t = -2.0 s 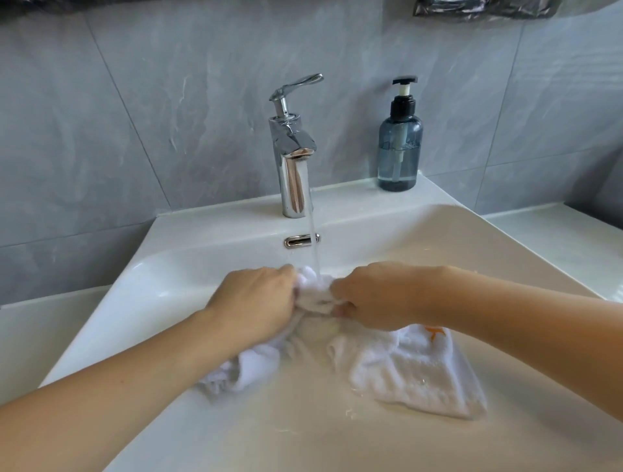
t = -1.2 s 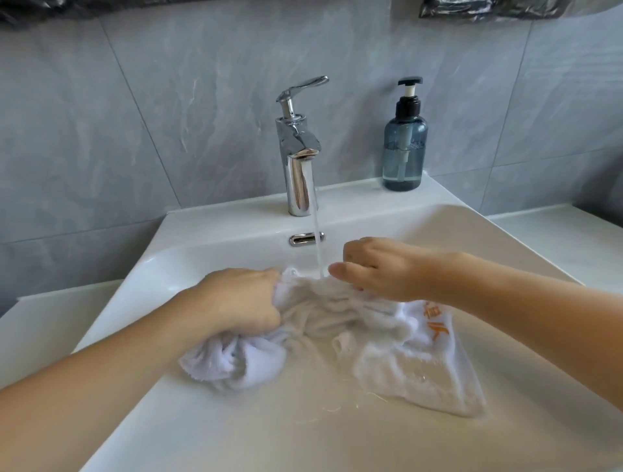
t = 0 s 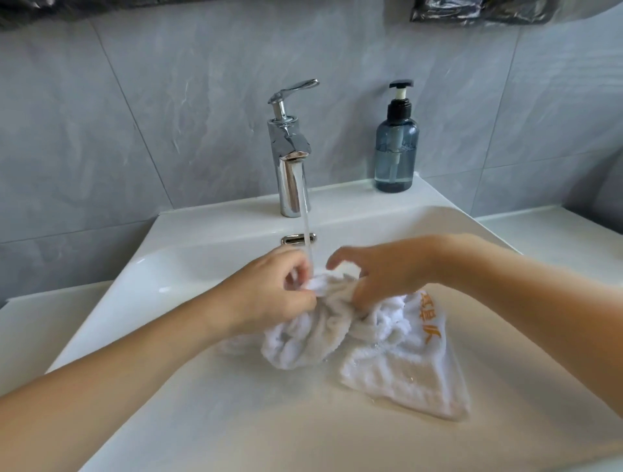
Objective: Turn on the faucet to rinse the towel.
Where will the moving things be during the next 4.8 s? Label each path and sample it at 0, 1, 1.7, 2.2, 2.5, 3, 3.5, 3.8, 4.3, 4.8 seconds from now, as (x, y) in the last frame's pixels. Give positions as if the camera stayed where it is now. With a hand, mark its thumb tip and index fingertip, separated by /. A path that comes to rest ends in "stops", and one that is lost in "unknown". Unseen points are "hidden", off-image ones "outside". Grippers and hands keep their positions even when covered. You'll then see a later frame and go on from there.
white towel with orange lettering: (350, 333) (345, 331) (353, 339) (365, 330) (369, 330) (378, 344) stops
left hand: (315, 290)/(306, 283) (301, 278)/(305, 285) (292, 282)/(291, 293) (295, 278)/(287, 271) (293, 273)/(292, 257) (328, 305)/(314, 298) (318, 296)/(298, 283) (312, 288)/(313, 289) (328, 289)/(316, 298) (302, 298)/(301, 279)
right hand: (352, 306)/(332, 277) (318, 289)/(322, 279) (317, 280)/(323, 278) (331, 283)/(340, 289) (349, 280)/(358, 278) (354, 311)/(351, 284) (343, 298)/(347, 281) (344, 285)/(351, 281) (346, 282)/(360, 280) (359, 308)/(347, 279)

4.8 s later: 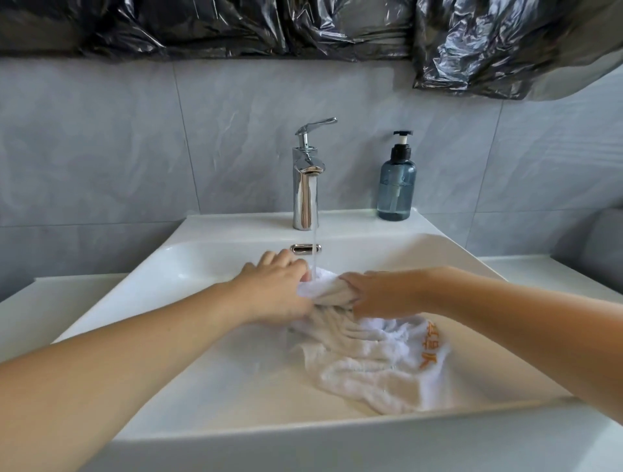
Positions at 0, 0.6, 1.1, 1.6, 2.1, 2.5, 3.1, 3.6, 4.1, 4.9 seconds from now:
white towel with orange lettering: (365, 343) (346, 338) (362, 345) (361, 330) (366, 350) (369, 347) (364, 331) (366, 344) (338, 311) (337, 314)
left hand: (303, 296)/(304, 280) (293, 283)/(307, 282) (318, 324)/(315, 308) (285, 271)/(297, 254) (310, 284)/(308, 280) (320, 287)/(321, 293) (294, 256)/(288, 248) (323, 309)/(309, 306) (309, 299)/(308, 276) (313, 272)/(298, 288)
right hand: (352, 310)/(345, 287) (348, 318)/(351, 307) (351, 315)/(342, 310) (341, 270)/(345, 256) (337, 299)/(335, 291) (338, 290)/(351, 294) (340, 255)/(353, 255) (366, 310)/(336, 268) (333, 319)/(336, 251) (333, 270)/(354, 271)

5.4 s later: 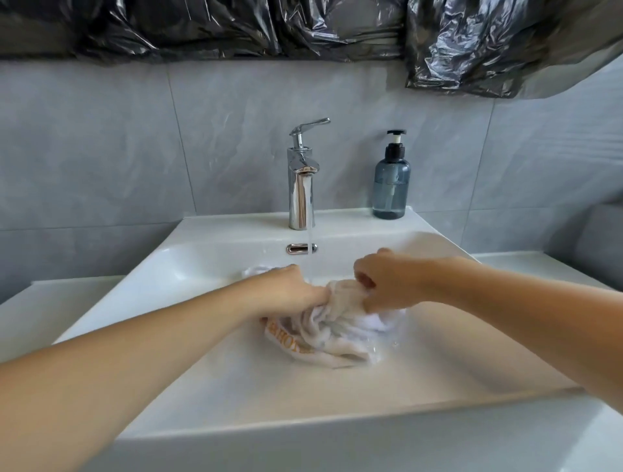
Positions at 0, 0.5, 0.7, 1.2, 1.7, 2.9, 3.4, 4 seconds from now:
white towel with orange lettering: (331, 321) (320, 312) (307, 312) (300, 318) (326, 306) (334, 301) (335, 314) (331, 315)
left hand: (336, 293)/(305, 303) (288, 282)/(274, 282) (291, 295)/(285, 267) (294, 267)/(284, 281) (286, 284)/(275, 278) (299, 270)/(304, 260) (306, 291)/(302, 295) (317, 280)/(309, 294)
right hand: (367, 300)/(369, 291) (330, 268)/(356, 280) (317, 329)/(327, 288) (314, 314)/(320, 297) (318, 285)/(316, 271) (334, 289)/(320, 262) (314, 297)/(324, 271) (341, 284)/(339, 286)

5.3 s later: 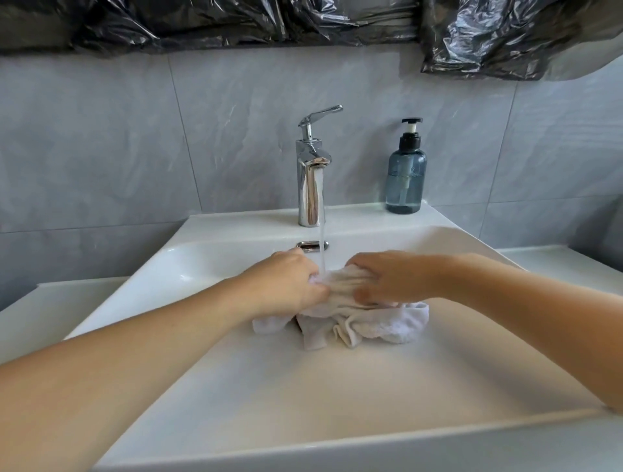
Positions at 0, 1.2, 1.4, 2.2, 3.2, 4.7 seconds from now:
white towel with orange lettering: (339, 309) (313, 298) (321, 299) (327, 297) (330, 283) (338, 327)
left hand: (324, 283)/(299, 287) (295, 270)/(282, 269) (310, 300)/(300, 261) (311, 260)/(306, 253) (287, 262)/(301, 254) (313, 285)/(291, 281)
right hand: (354, 295)/(351, 276) (334, 304)/(332, 256) (332, 298)/(327, 249) (346, 256)/(359, 266) (350, 279)/(352, 232) (348, 296)/(349, 295)

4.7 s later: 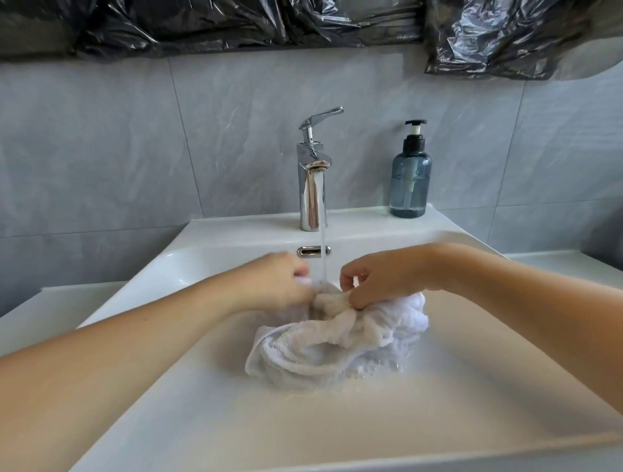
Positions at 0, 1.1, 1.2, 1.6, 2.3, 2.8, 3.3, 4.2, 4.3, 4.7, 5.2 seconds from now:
white towel with orange lettering: (339, 336) (337, 315) (338, 310) (338, 296) (337, 317) (340, 334) (330, 343) (333, 318) (336, 323) (320, 323) (331, 334)
left hand: (313, 291)/(291, 288) (310, 245)/(295, 264) (314, 239)/(299, 264) (310, 216)/(314, 224) (325, 227)/(324, 239) (311, 282)/(309, 297) (313, 301)/(313, 298) (271, 248)/(266, 247) (305, 290)/(304, 262) (292, 246)/(296, 247) (303, 306)/(304, 289)
right hand: (349, 303)/(351, 302) (358, 242)/(355, 238) (362, 227)/(354, 231) (359, 218)/(348, 191) (337, 288)/(363, 279) (348, 310)/(359, 300) (357, 317)/(361, 318) (376, 268)/(381, 276) (369, 254)/(363, 263) (327, 316)/(336, 286) (345, 282)/(352, 286)

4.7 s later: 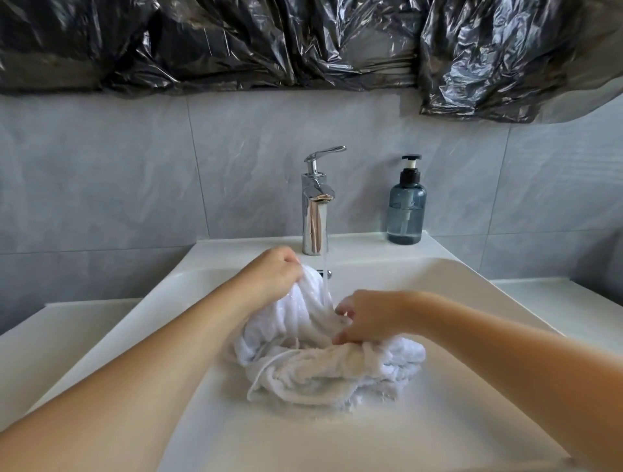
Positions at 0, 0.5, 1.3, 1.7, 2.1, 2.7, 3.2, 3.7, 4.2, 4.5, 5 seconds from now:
white towel with orange lettering: (321, 346) (331, 357) (330, 353) (335, 350) (333, 357) (340, 343) (343, 347) (340, 351) (326, 350) (328, 360) (326, 363)
left hand: (295, 270)/(299, 271) (304, 329)/(306, 312) (319, 290)/(308, 303) (340, 296)/(326, 305) (293, 322)/(290, 314) (313, 266)/(313, 268) (315, 303)/(309, 308) (324, 325)/(324, 311) (304, 271)/(321, 271) (304, 317)/(300, 316) (295, 317)/(299, 313)
right hand: (328, 340)/(336, 309) (345, 307)/(351, 310) (355, 308)/(358, 318) (367, 291)/(371, 296) (337, 329)/(328, 292) (352, 283)/(331, 267) (362, 275)/(363, 279) (366, 275)/(340, 280) (332, 324)/(343, 315) (338, 322)/(338, 307) (327, 326)/(341, 318)

